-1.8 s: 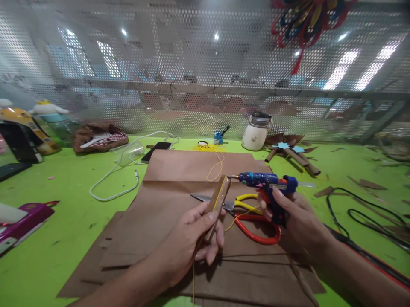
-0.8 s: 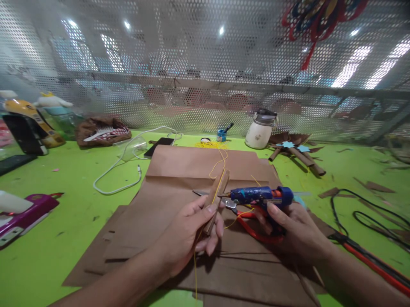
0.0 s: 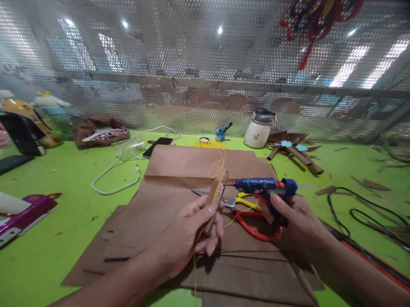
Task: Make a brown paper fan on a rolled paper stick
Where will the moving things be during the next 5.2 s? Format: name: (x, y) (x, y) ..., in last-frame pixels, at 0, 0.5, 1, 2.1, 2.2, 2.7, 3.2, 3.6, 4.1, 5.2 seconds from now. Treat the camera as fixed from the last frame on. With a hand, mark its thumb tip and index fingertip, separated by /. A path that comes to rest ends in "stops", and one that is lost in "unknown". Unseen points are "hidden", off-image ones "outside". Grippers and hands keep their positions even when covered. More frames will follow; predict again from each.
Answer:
blue hot glue gun: (266, 187) (275, 177) (276, 172) (242, 162) stops
pleated brown paper with yellow string: (215, 202) (217, 202) (213, 202) (220, 201) (221, 201) (220, 203) (220, 208) stops
left hand: (217, 204)/(224, 209) (219, 206)/(225, 211) (218, 206)/(220, 209) (221, 214)/(224, 214) (221, 213)/(223, 216) (226, 221)/(224, 212) (224, 209)/(222, 219) stops
right hand: (269, 198)/(272, 218) (278, 186)/(275, 199) (268, 181)/(270, 182) (215, 196)/(228, 169) (216, 197)/(228, 169) (222, 199)/(226, 173) (223, 196)/(226, 175) (232, 184)/(233, 170) (237, 180)/(233, 172) (231, 185)/(230, 174)

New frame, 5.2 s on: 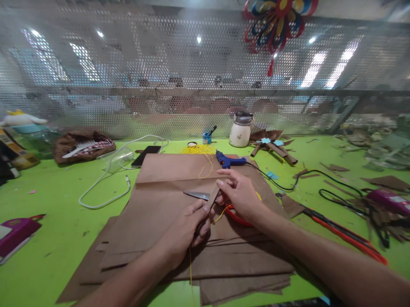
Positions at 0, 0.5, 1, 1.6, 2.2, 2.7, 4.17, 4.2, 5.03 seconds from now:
blue hot glue gun: (228, 161) (228, 161) (228, 161) (228, 161) (228, 161) (228, 161) (232, 154) (235, 153) hidden
pleated brown paper with yellow string: (209, 206) (209, 204) (206, 202) (214, 206) (212, 213) (199, 212) (192, 206) (192, 206) (201, 206)
left hand: (211, 205)/(211, 215) (209, 204)/(212, 215) (202, 199)/(211, 209) (213, 206)/(224, 204) (213, 208)/(221, 209) (195, 193)/(202, 194) (194, 194)/(192, 195) (194, 194)/(192, 195) (202, 198)/(203, 200)
right hand: (217, 182)/(216, 173) (225, 180)/(223, 173) (222, 173)/(226, 185) (208, 196)/(212, 203) (208, 200)/(206, 210) (207, 204)/(217, 215) (237, 161)/(234, 156) (239, 160)/(236, 154) unknown

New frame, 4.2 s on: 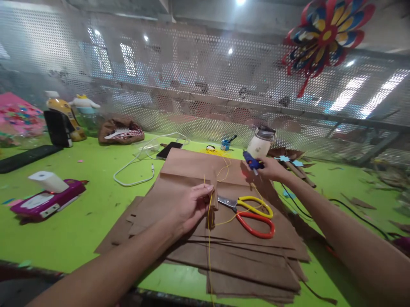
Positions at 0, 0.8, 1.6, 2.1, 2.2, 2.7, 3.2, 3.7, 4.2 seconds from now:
blue hot glue gun: (253, 163) hidden (259, 201) (260, 205) (260, 205) (260, 200) (259, 201) (257, 206) (259, 212)
pleated brown paper with yellow string: (212, 200) (219, 202) (220, 204) (221, 207) stops
left hand: (215, 190)/(213, 191) (221, 196)/(221, 198) (223, 200)/(224, 202) (224, 200)/(222, 204) stops

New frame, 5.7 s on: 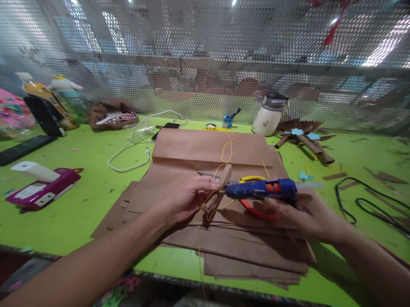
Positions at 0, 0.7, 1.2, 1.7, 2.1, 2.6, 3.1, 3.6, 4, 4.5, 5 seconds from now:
blue hot glue gun: (263, 190) (259, 199) (263, 188) (257, 191) (254, 199) (259, 197) (266, 185) (260, 199) (277, 166) (252, 137) (240, 146)
pleated brown paper with yellow string: (218, 194) (218, 193) (218, 192) (218, 192) (218, 191) (219, 191) (219, 191) (219, 190) (211, 186) stops
left hand: (219, 189)/(217, 191) (219, 189)/(217, 191) (218, 188)/(216, 190) (218, 188)/(216, 190) (217, 188)/(217, 190) (217, 188)/(216, 189) (218, 189)/(215, 190) (218, 186)/(216, 187) (214, 179)/(213, 181) (215, 180)/(212, 186) (218, 181)/(214, 186)
right hand: (266, 203)/(261, 207) (262, 210)/(252, 210) (267, 200)/(261, 204) (261, 203)/(255, 209) (258, 211)/(256, 219) (262, 208)/(256, 215) (268, 196)/(262, 198) (263, 212)/(253, 211) (276, 175)/(267, 181) (251, 145)/(250, 139) (238, 163)/(236, 155)

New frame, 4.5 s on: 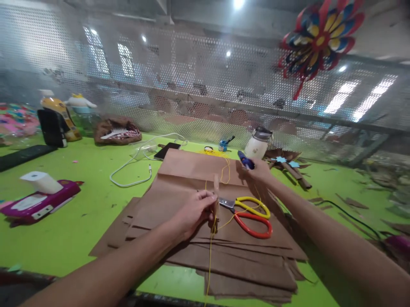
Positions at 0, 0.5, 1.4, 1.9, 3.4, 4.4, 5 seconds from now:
blue hot glue gun: (247, 162) (239, 169) stops
left hand: (219, 198)/(216, 203) (222, 198)/(217, 204) (223, 195)/(221, 197) (219, 193)/(220, 197) (219, 191)/(221, 202) (216, 189)/(214, 197) (213, 186)/(216, 191)
right hand: (246, 169)/(245, 163) (238, 183)/(235, 177) (220, 219)/(223, 191) (220, 223)/(219, 193) (219, 217)/(221, 193) (219, 221)/(217, 197) (233, 209)/(228, 205)

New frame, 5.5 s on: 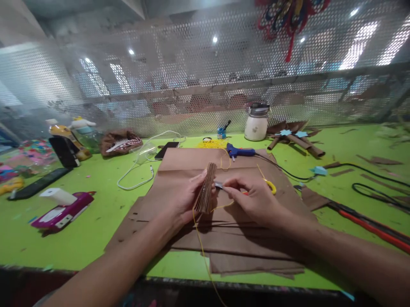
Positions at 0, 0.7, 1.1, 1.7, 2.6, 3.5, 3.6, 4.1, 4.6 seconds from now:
pleated brown paper with yellow string: (206, 189) (213, 195) (213, 201) (208, 194) (223, 188) (222, 187) (222, 188) (220, 171) (224, 156)
left hand: (208, 172)/(215, 179) (217, 180)/(219, 182) (222, 184)/(223, 189) (213, 177)/(219, 182) (234, 185)/(236, 181) (224, 187)/(232, 190) (221, 182)/(229, 188) (195, 161)/(204, 165) (209, 163)/(215, 165)
right hand: (226, 188)/(225, 195) (222, 196)/(216, 191) (219, 206)/(218, 205) (234, 167)/(238, 179) (235, 168)/(235, 172) (234, 191)/(220, 183) (233, 191)/(217, 181) (236, 178)/(229, 175) (234, 167)/(231, 169)

